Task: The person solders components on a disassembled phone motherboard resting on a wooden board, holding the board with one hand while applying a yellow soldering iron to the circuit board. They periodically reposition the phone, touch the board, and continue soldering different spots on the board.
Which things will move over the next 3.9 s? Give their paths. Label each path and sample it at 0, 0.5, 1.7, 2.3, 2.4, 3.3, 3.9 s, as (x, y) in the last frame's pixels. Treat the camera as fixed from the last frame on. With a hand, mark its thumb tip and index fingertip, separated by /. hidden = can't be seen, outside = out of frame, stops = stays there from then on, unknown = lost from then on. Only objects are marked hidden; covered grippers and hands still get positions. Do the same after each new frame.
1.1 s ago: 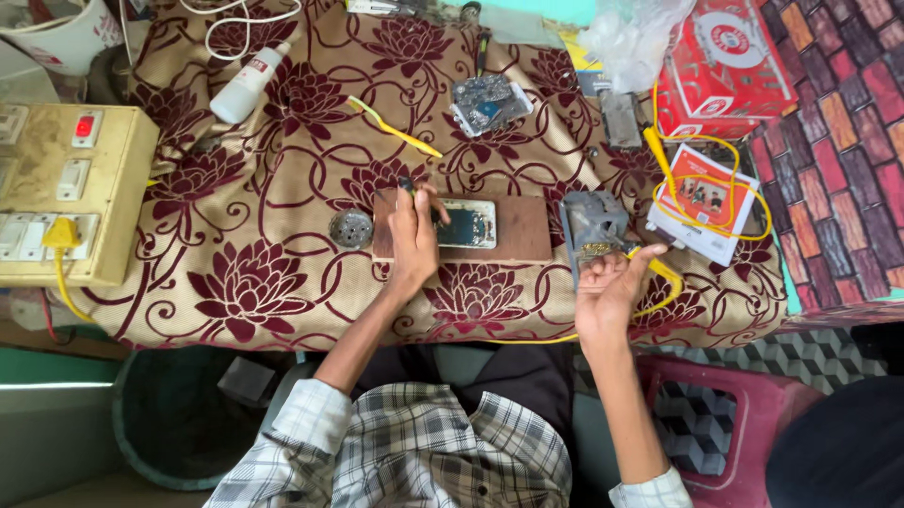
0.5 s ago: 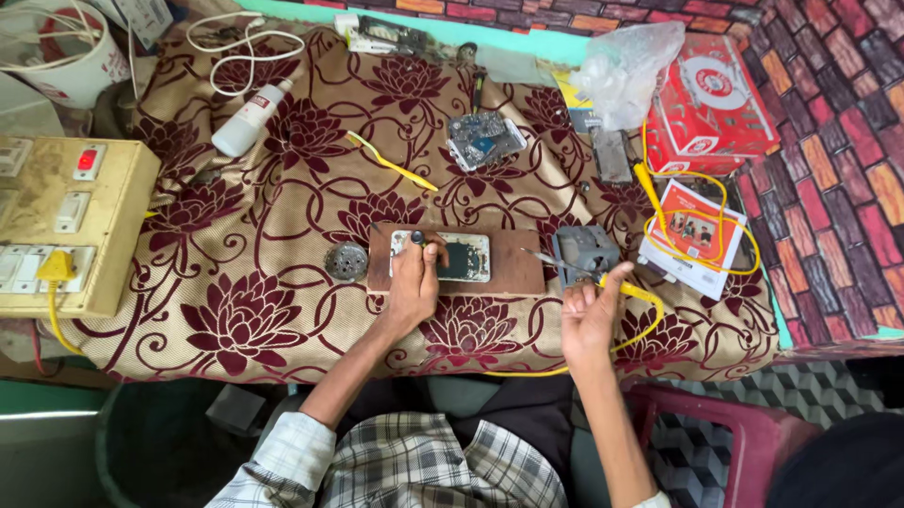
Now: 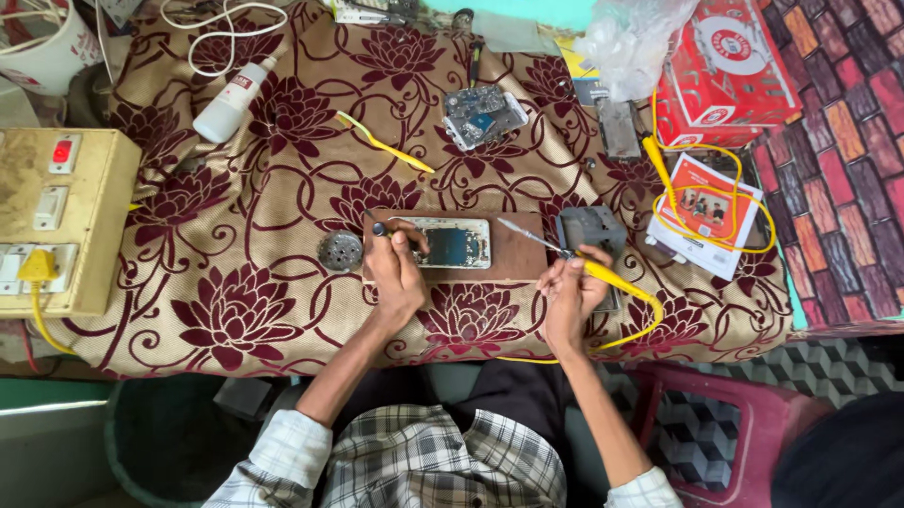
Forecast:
yellow soldering iron: (582, 264) (576, 286) (572, 286) (575, 270) (573, 278) (567, 270) (562, 272)
small black screwdriver: (381, 231) (375, 237) (390, 235) (385, 236) (389, 236) (398, 238) (396, 227)
left hand: (393, 227)/(410, 226) (392, 237)/(404, 236) (408, 240)/(418, 234) (400, 240)/(410, 231) (403, 239)/(411, 232) (411, 240)/(421, 232) (407, 232)/(420, 224)
right hand: (575, 256)/(579, 247) (581, 277)/(579, 271) (572, 283)/(575, 277) (590, 263)/(583, 264) (593, 269)/(584, 271) (587, 262)/(576, 266) (579, 264)/(573, 267)

